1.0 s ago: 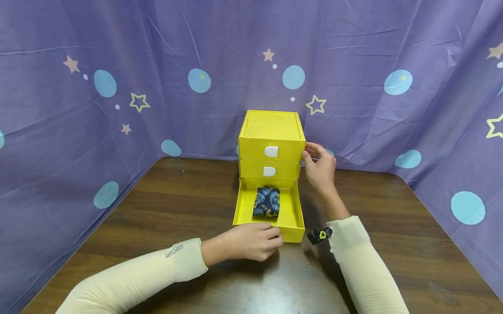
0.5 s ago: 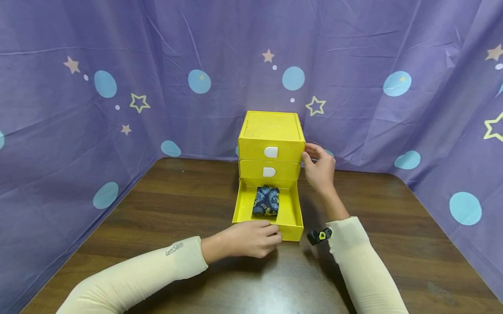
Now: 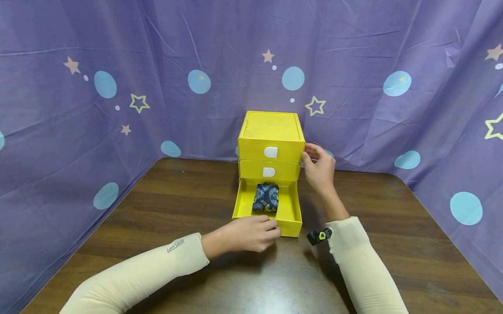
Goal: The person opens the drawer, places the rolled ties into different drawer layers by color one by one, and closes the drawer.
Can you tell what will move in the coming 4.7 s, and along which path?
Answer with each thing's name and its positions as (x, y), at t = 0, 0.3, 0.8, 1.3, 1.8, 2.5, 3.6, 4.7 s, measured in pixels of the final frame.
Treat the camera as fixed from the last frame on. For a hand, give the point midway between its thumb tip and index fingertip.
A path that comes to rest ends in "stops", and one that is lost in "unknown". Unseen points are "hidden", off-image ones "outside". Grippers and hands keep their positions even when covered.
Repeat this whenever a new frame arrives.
yellow drawer: (267, 211) (268, 209) (268, 208) (268, 205) (267, 204) (267, 202) (267, 196) (268, 193)
left hand: (266, 234) (267, 232) (267, 229) (266, 224) (264, 221) (263, 217) (265, 206) (266, 201)

